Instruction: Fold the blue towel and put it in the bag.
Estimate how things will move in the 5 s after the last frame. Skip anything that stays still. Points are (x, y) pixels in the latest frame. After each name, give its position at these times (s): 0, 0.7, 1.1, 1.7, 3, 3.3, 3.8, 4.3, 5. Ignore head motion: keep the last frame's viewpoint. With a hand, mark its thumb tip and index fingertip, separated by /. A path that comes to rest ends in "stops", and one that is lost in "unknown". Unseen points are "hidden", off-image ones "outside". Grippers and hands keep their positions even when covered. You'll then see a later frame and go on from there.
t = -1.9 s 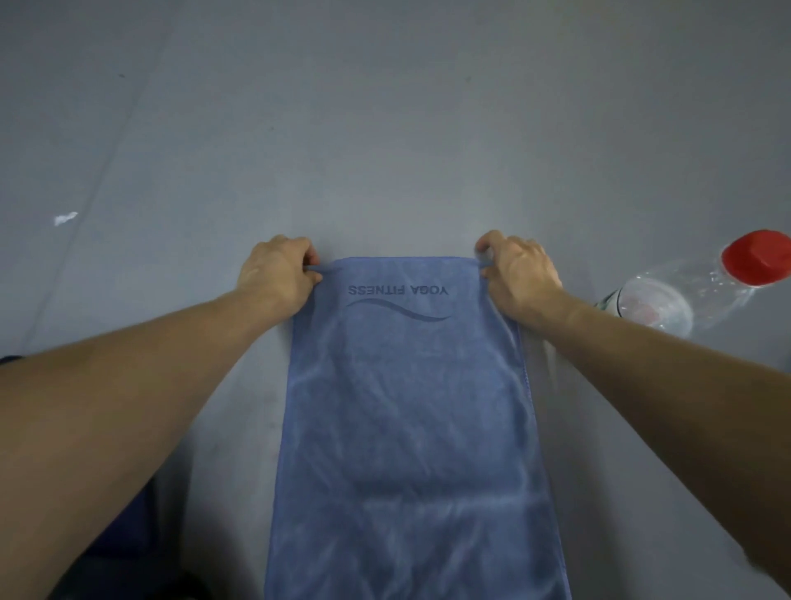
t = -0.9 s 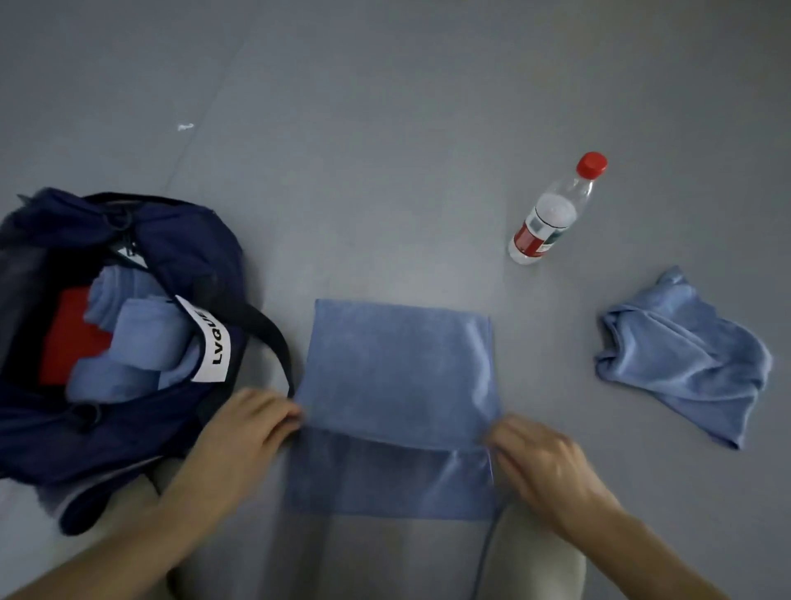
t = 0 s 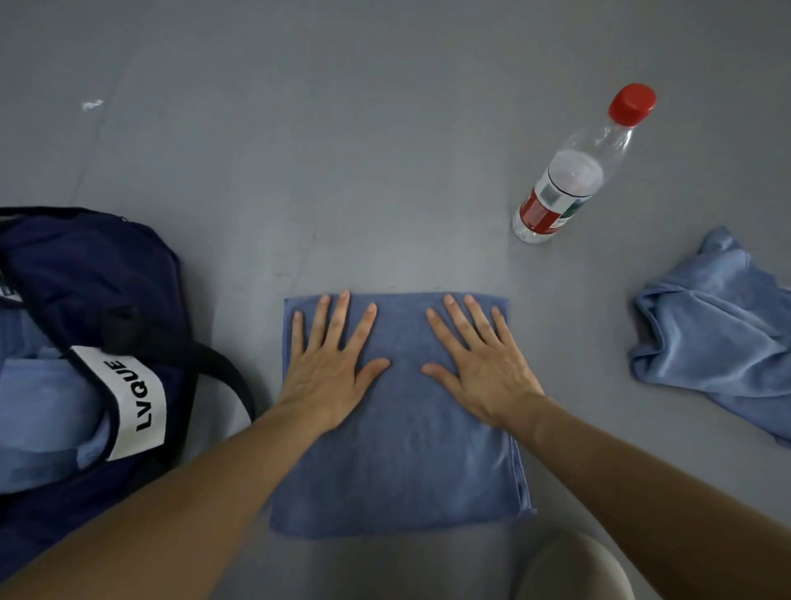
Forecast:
blue towel: (400, 414) (400, 386) (398, 377) (394, 399) (396, 370) (384, 419) (387, 418) (385, 420) (393, 369)
left hand: (382, 354)/(365, 302) (308, 275)/(311, 267) (281, 347)/(286, 344) (370, 399)/(372, 359) (298, 328)/(303, 325) (282, 423)/(288, 409) (325, 431)/(335, 385) (311, 446)/(313, 431) (335, 368)/(321, 320)
right hand: (429, 363)/(437, 310) (496, 285)/(486, 276) (533, 350)/(520, 348) (403, 414)/(399, 369) (505, 342)/(496, 339) (475, 445)/(473, 432) (475, 430)/(441, 401) (475, 426)/(446, 387) (472, 424)/(463, 376)

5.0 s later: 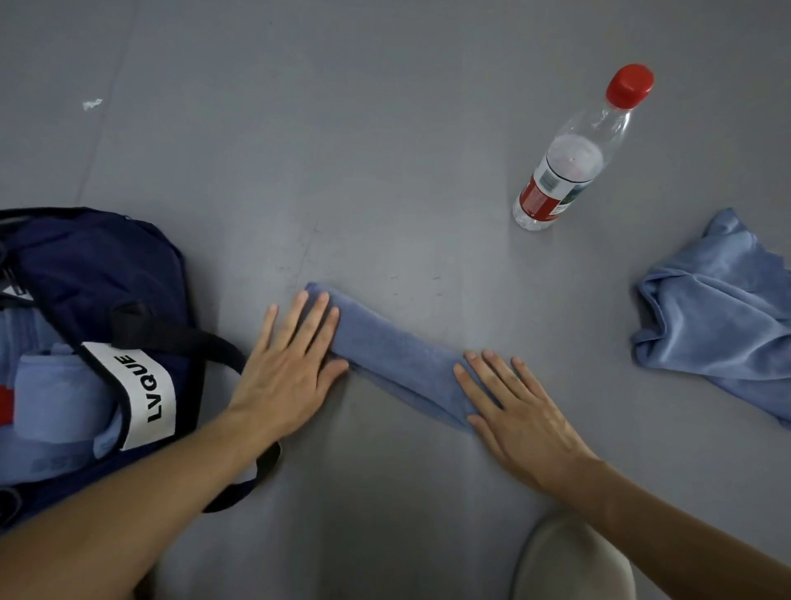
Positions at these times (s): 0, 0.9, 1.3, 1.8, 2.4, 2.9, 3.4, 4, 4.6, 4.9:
blue towel: (395, 359) (369, 359) (361, 332) (359, 324) (370, 341) (372, 357) (373, 357) (375, 357) (362, 348) (179, 307)
left hand: (338, 358)/(324, 312) (398, 386)/(397, 337) (378, 399)/(367, 360) (366, 384)/(367, 343) (378, 408)/(365, 355) (374, 377)/(366, 367) (386, 407)/(367, 333) (365, 350)/(365, 345) (357, 326)/(325, 283) (172, 291)/(155, 179)
right hand: (474, 411)/(464, 364) (415, 439)/(399, 425) (398, 370)/(415, 388) (396, 404)/(384, 355) (401, 412)/(392, 363) (395, 385)/(392, 350) (382, 407)/(383, 336) (376, 358)/(390, 332) (359, 347)/(357, 284) (186, 291)/(156, 222)

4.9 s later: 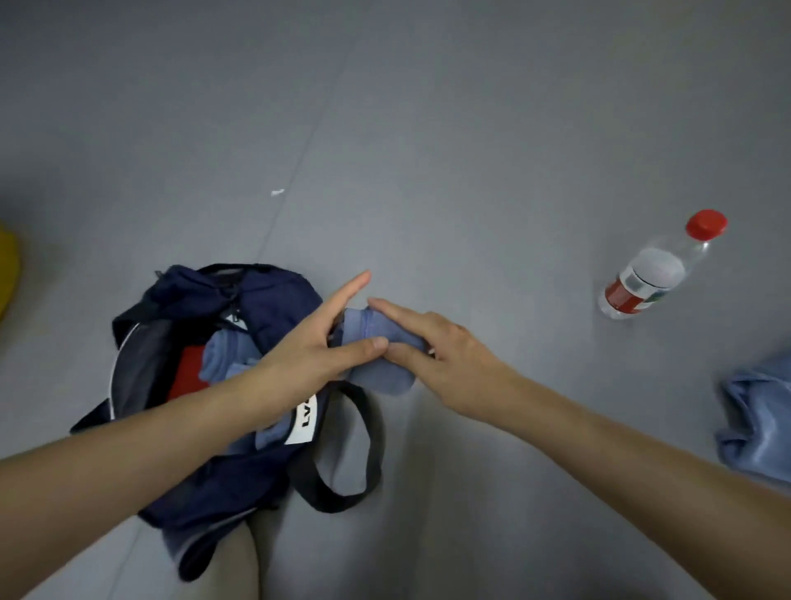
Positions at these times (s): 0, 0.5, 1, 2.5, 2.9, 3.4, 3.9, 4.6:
blue towel: (379, 349) (178, 363) (192, 350) (240, 336) (288, 315) (271, 322) (275, 320) hidden
navy duffel bag: (216, 396) (216, 396) (236, 400) (249, 401) (273, 391) (270, 395) (286, 397) (256, 367)
left hand: (384, 339)/(376, 270) (164, 351)/(165, 332) (174, 331)/(179, 316) (264, 356)/(258, 321) (300, 340)/(283, 304) (287, 344)/(275, 311) (266, 355)/(237, 323) (331, 296)/(324, 247)
right hand: (383, 339)/(370, 295) (254, 393)/(234, 340) (289, 369)/(259, 325) (288, 398)/(267, 338) (335, 358)/(313, 298) (299, 371)/(287, 320) (313, 385)/(292, 318) (402, 323)/(399, 260)

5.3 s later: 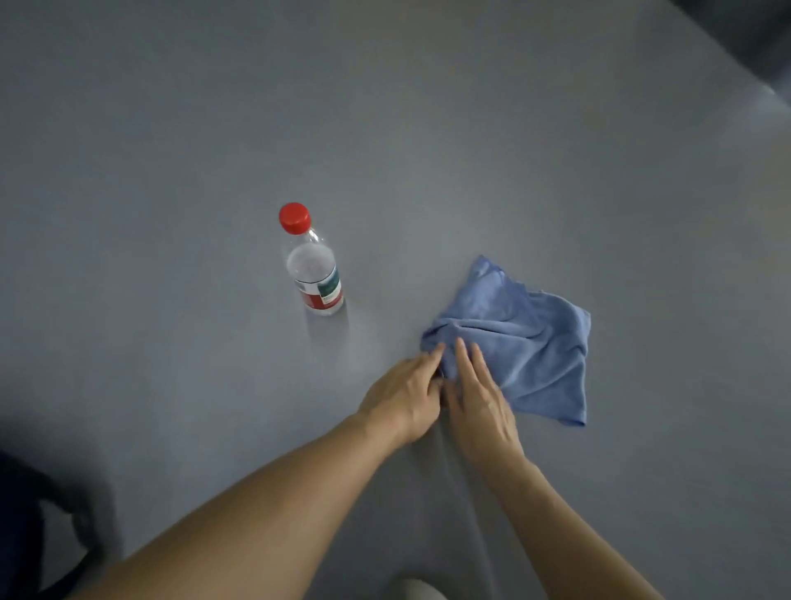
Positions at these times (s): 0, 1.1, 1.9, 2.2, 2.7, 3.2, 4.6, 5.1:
blue towel: (519, 343) hidden hidden hidden hidden hidden (183, 439) (170, 438)

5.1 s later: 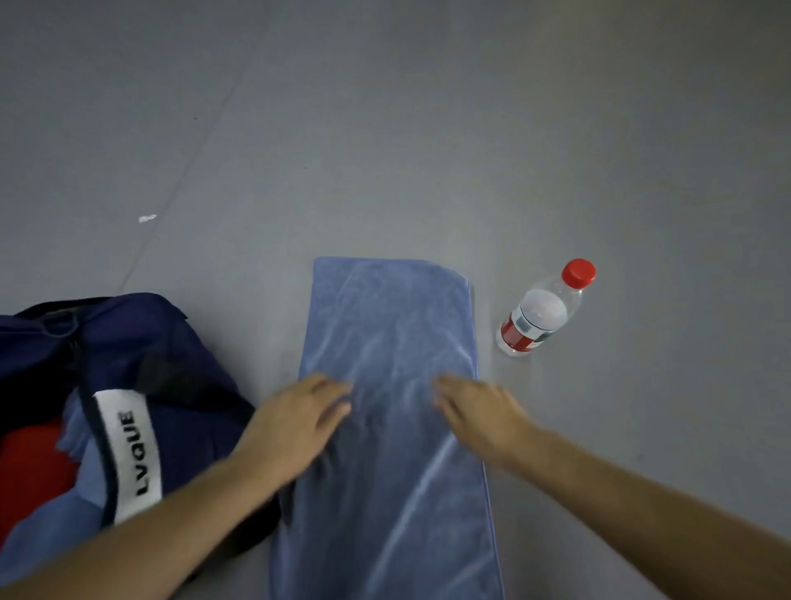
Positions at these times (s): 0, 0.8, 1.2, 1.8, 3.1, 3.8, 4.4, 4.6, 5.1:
blue towel: (389, 427) (386, 376) (384, 377) (384, 517) (406, 522) (410, 502) (406, 516) (405, 524) (411, 518)
left hand: (349, 402)/(353, 385) (336, 261)/(339, 252) (323, 255)/(324, 255) (280, 364)/(283, 361) (381, 473)/(372, 421) (330, 387)/(332, 376) (297, 555)/(296, 547) (342, 559)/(336, 524) (378, 483)/(375, 437)
right hand: (439, 397)/(439, 399) (418, 271)/(411, 253) (429, 263)/(430, 262) (460, 380)/(464, 380) (447, 477)/(458, 422) (501, 397)/(489, 382) (523, 586)/(514, 574) (476, 573)/(473, 547) (459, 508)/(461, 458)

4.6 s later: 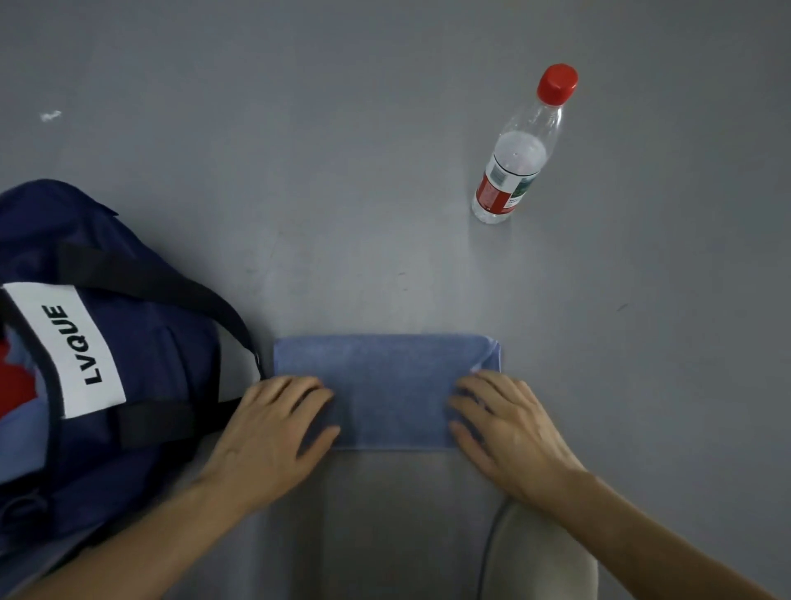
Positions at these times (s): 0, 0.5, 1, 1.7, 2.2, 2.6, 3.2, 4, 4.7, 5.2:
blue towel: (389, 392) (396, 389) (396, 361) (392, 378) (390, 343) (386, 345) (385, 313) (383, 306) (380, 314) (378, 316)
left hand: (329, 427)/(321, 401) (359, 361)/(353, 321) (319, 317)/(320, 310) (342, 394)/(323, 383) (388, 313)/(393, 270) (403, 342)/(402, 295) (385, 368)/(379, 326) (379, 373)/(378, 329) (383, 352)/(372, 304) (373, 337)/(374, 319)
right hand: (460, 423)/(457, 403) (442, 373)/(442, 330) (482, 323)/(475, 314) (461, 386)/(460, 381) (424, 409)/(419, 368) (429, 441)/(400, 420) (404, 347)/(425, 367) (396, 378)/(396, 323) (387, 359)/(394, 301) (383, 353)/(381, 304)

